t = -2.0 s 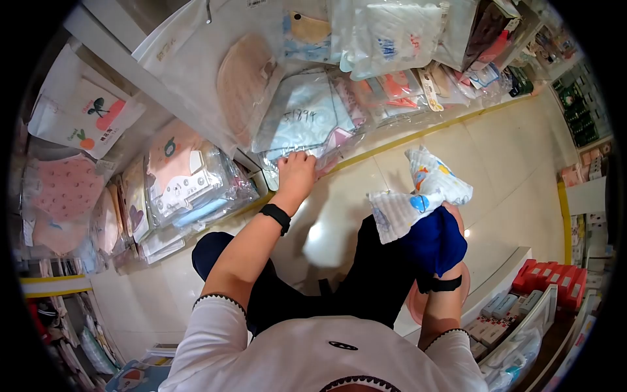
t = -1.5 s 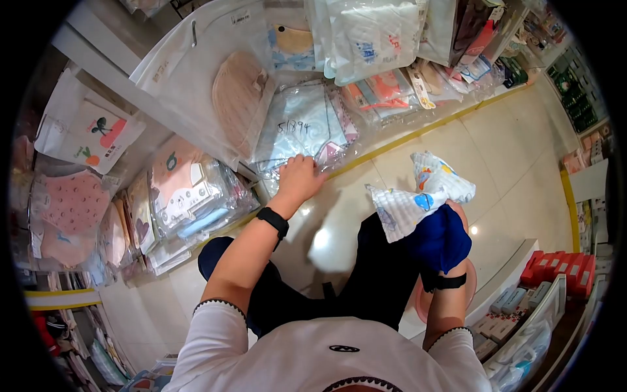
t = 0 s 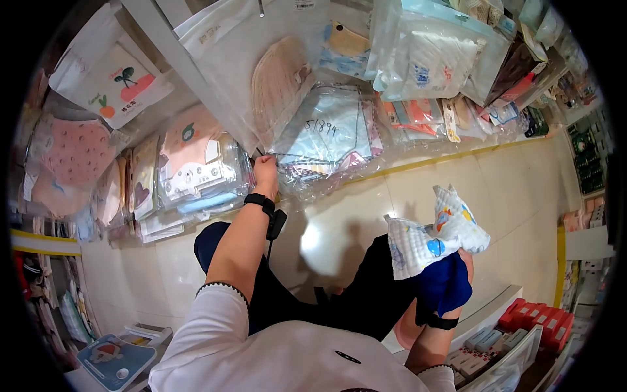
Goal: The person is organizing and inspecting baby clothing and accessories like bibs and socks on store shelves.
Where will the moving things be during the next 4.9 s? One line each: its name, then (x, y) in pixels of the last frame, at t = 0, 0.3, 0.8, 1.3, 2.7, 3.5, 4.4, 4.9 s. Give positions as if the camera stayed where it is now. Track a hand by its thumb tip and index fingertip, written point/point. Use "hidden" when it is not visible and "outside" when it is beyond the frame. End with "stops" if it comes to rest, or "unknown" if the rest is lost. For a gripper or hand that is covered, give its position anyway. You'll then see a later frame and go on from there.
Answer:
dark blue cloth: (443, 282) (443, 285) (420, 273) (372, 295) (351, 289) (383, 187) (381, 187) (389, 188)
white bib with colorful prints: (436, 233) (438, 233) (415, 223) (347, 264) (327, 264) (355, 161) (355, 163) (368, 149)
clear plastic bag of bibs marked 51894: (326, 135) (327, 133) (342, 141) (336, 144) (342, 152) (331, 150) (329, 149) (327, 154)
left hand: (273, 156)/(271, 154) (281, 147)/(282, 149) (313, 156)/(323, 160) (298, 164)/(297, 164) (331, 170)/(329, 166) (295, 158)/(291, 158) (304, 160)/(303, 158) (310, 179)/(312, 176)
right hand: (465, 248)/(456, 229) (466, 250)/(456, 230) (430, 239)/(424, 220) (360, 273)/(355, 258) (340, 259)/(332, 252) (396, 161)/(369, 165) (391, 161)/(374, 164) (403, 161)/(387, 156)

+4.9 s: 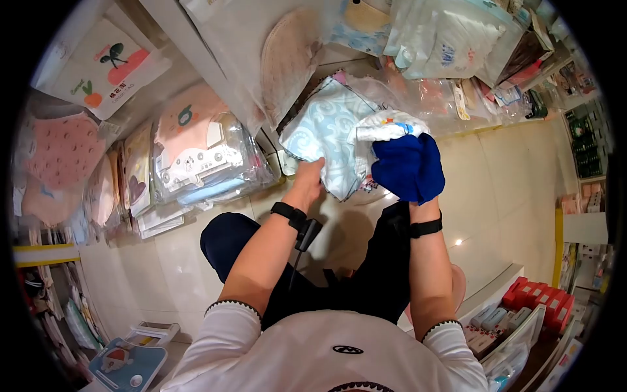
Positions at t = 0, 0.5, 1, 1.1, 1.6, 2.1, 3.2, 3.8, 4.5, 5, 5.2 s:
dark blue cloth: (409, 168) (404, 187) (380, 193) (374, 196) (379, 189) (369, 196) (383, 183) (410, 227) (373, 226) (315, 222) (338, 243)
white bib with colorful prints: (387, 127) (369, 148) (335, 117) (328, 129) (332, 139) (324, 126) (336, 122) (343, 122) (364, 129) (353, 128) (353, 128)
clear plastic bag of bibs marked 51894: (338, 132) (334, 119) (380, 124) (374, 121) (364, 130) (353, 137) (362, 127) (371, 131) (367, 132) (349, 134) (354, 133)
left hand: (321, 159)/(322, 156) (334, 136)/(369, 155) (317, 112)/(315, 94) (300, 132)/(300, 123) (325, 159)/(304, 129) (339, 127)/(340, 117) (378, 128)/(371, 113) (383, 126)/(385, 109) (356, 127)/(356, 118) (295, 156)/(292, 154) (297, 149)/(298, 150)
right hand: (424, 140)/(407, 135) (404, 153)/(381, 142) (383, 162)/(372, 151) (371, 168)/(369, 157) (369, 170)/(365, 164) (377, 165)/(376, 155) (393, 150)/(414, 131) (425, 185)/(409, 167) (385, 177)/(367, 166) (313, 184)/(306, 183) (328, 207)/(323, 210)

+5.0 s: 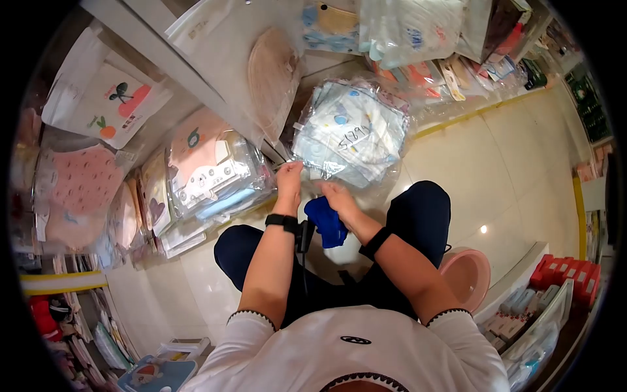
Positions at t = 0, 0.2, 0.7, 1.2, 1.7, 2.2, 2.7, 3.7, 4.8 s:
dark blue cloth: (326, 221) (348, 238) (391, 186) (372, 193) (382, 193) (399, 212) (404, 182) (344, 92) (372, 122)
clear plastic bag of bibs marked 51894: (348, 134) (354, 132) (349, 135) (367, 133) (358, 139) (351, 221) (343, 190) (304, 234) (311, 225)
left hand: (300, 162)/(297, 161) (301, 155)/(303, 156) (297, 136)/(307, 136) (337, 144)/(325, 130) (307, 133)/(312, 131) (322, 196)/(332, 189) (349, 222)/(348, 186) (293, 257)/(293, 254) (300, 251)/(299, 248)
right hand: (319, 186)/(314, 186) (333, 205)/(330, 209) (391, 155)/(390, 157) (373, 168)/(364, 167) (380, 167)/(404, 145) (384, 196)/(379, 180) (377, 192)/(378, 194) (335, 98)/(334, 80) (381, 129)/(370, 105)

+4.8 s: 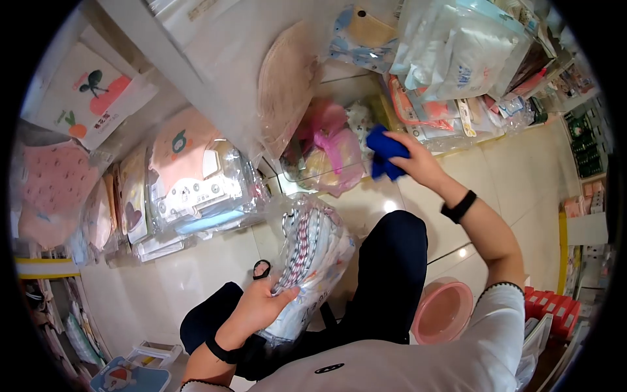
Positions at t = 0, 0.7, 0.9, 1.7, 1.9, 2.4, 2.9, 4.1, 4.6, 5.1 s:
dark blue cloth: (386, 153) (357, 94) (365, 119) (475, 211) (463, 211) (445, 200) (438, 196) (465, 207) (474, 171) (528, 197)
clear plastic bag of bibs marked 51894: (309, 263) (310, 249) (324, 250) (400, 166) (380, 147) (354, 124) (355, 109) stops
left hand: (295, 292)/(294, 286) (295, 285)/(291, 276) (298, 280)/(295, 270) (329, 145)/(341, 149) (312, 120)/(331, 125) (287, 135)/(283, 127) (288, 150)/(283, 144) (458, 196)/(449, 169) (476, 215)/(464, 158) (354, 33)/(365, 27)
right hand: (394, 161)/(387, 134) (345, 112)/(352, 92) (356, 141)/(360, 120) (496, 215)/(490, 198) (485, 217)/(477, 199) (468, 202)/(458, 186) (462, 196)/(447, 180) (488, 186)/(460, 169) (483, 176)/(474, 146) (547, 182)/(527, 166)

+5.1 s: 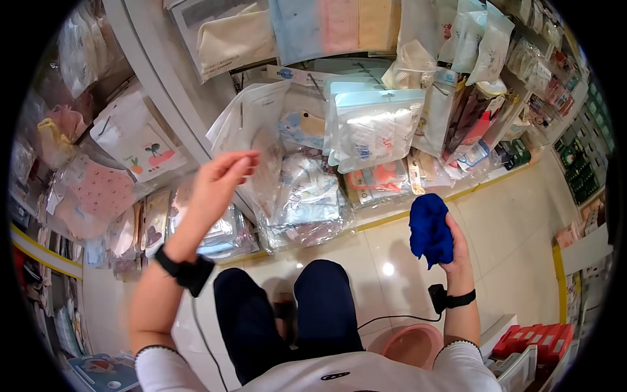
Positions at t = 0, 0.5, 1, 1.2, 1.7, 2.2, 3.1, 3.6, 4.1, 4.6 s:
dark blue cloth: (430, 229) (392, 209) (421, 185) (413, 183) (424, 199) (433, 230) (416, 218) (415, 234) (412, 254) (412, 179)
bunch of blue-topped packets of white cloths: (377, 127) (379, 128) (385, 135) (383, 133) (403, 147) (375, 192) (385, 180) (365, 219) (360, 186) (372, 177)
left hand: (246, 162)/(257, 155) (354, 138)/(340, 122) (361, 120)/(353, 110) (358, 117)/(354, 109) (375, 141)/(391, 133) (351, 157)/(352, 158) (366, 147)/(373, 146) (353, 145)/(362, 149) (327, 126)/(336, 127) (359, 146)/(371, 136)
right hand: (447, 213)/(428, 205) (413, 194)/(396, 186) (438, 171)/(427, 165) (429, 169)/(419, 164) (440, 187)/(430, 179) (448, 218)/(439, 212) (432, 201)/(426, 195) (391, 217)/(376, 201) (428, 232)/(409, 225) (416, 166)/(421, 139)

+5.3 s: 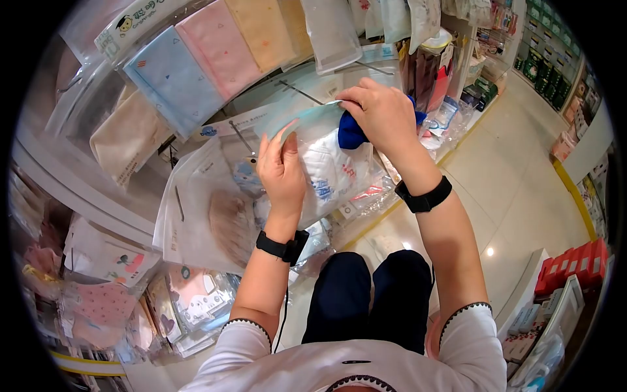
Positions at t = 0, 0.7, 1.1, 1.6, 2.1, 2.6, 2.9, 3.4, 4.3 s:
dark blue cloth: (357, 130) (355, 133) (353, 137) (346, 141) (347, 140) (345, 132) (343, 132) (385, 131) (432, 162)
bunch of blue-topped packets of white cloths: (331, 162) (331, 166) (326, 165) (322, 166) (320, 160) (316, 154) (314, 157) (318, 150) (311, 141)
empty clear zip bag with blue top: hidden hidden hidden hidden hidden hidden hidden (325, 144) (390, 174)
left hand: (294, 138)/(294, 124) (291, 143)/(292, 135) (287, 143)/(289, 138) (283, 138)/(281, 123) (276, 139)/(277, 126) (272, 133)/(277, 123) (272, 134)/(278, 136) (267, 131)/(276, 127) (262, 128)/(263, 136)
right hand: (345, 104)/(346, 100) (344, 107)/(343, 101) (346, 110)/(347, 102) (334, 116)/(334, 108) (337, 113)/(342, 110) (335, 103)/(339, 99) (332, 104)/(333, 98) (367, 103)/(357, 98) (427, 136)/(428, 134)

